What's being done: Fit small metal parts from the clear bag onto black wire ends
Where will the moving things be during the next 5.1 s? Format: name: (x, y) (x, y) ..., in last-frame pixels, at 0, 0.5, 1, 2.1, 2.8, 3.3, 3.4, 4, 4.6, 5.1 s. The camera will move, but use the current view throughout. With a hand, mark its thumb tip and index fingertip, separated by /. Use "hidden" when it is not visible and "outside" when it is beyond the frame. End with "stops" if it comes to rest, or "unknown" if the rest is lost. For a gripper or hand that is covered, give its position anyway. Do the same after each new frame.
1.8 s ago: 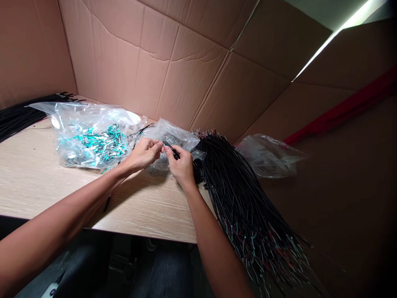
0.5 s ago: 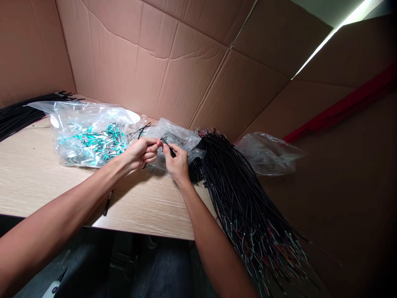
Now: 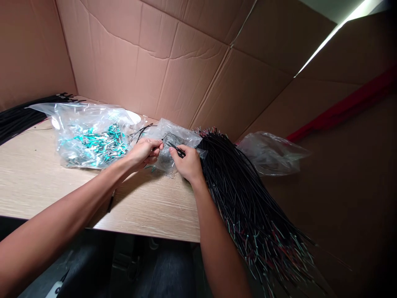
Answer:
black cable: (137, 139) (136, 144) (137, 145) (136, 143) (129, 145) (131, 144) (132, 144) (134, 143) (138, 137) (135, 139)
small black snips: (177, 150) (178, 153) (180, 155) (192, 148) (176, 153) (181, 154) (185, 152) (181, 154) (181, 153) (183, 144)
left hand: (164, 144)/(161, 149) (166, 149)/(163, 159) (165, 149)/(162, 160) (170, 150)/(169, 158) (161, 151)/(159, 156) (161, 149)/(159, 156) (162, 148)/(161, 156) (165, 149)/(164, 151) (168, 144)/(165, 155) (171, 147)/(168, 154)
right hand: (171, 147)/(173, 157) (171, 151)/(174, 160) (173, 153)/(176, 161) (186, 143)/(185, 152) (169, 150)/(172, 160) (174, 147)/(175, 160) (176, 144)/(175, 158) (170, 143)/(171, 157) (170, 144)/(168, 154) (182, 137)/(176, 148)

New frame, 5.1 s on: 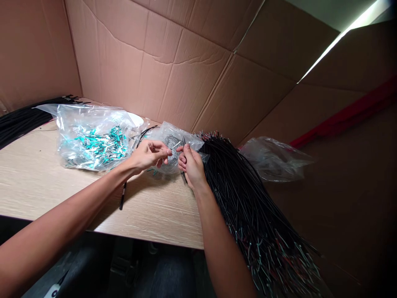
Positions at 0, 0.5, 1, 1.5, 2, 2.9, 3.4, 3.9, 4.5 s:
black cable: (138, 142) (139, 142) (139, 143) (139, 143) (140, 143) (132, 148) (133, 146) (133, 143) (136, 143)
small black snips: (185, 147) (187, 151) (189, 151) (188, 150) (186, 151) (194, 150) (151, 145) (159, 134) (184, 146)
left hand: (173, 150)/(170, 158) (175, 155)/(170, 164) (175, 154)/(170, 165) (175, 153)/(167, 165) (175, 154)/(166, 166) (170, 155)/(169, 159) unknown
right hand: (185, 141)/(178, 151) (174, 152)/(174, 152) (173, 151)/(175, 150) (174, 150)/(177, 151) (172, 151)/(176, 152) (179, 148)/(186, 152) (146, 146)/(149, 146) (151, 128)/(144, 124) (172, 142)/(177, 150)

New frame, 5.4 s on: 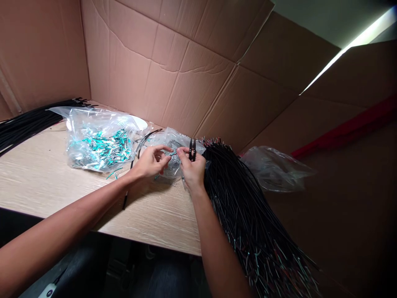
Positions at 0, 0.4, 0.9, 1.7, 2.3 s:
small black snips: (192, 151) (195, 152) (188, 157) (187, 161) (187, 162)
right hand: (177, 149)/(177, 151) (180, 148)/(180, 150) (184, 149)/(178, 161) (174, 154)/(170, 159) (174, 152)/(173, 163)

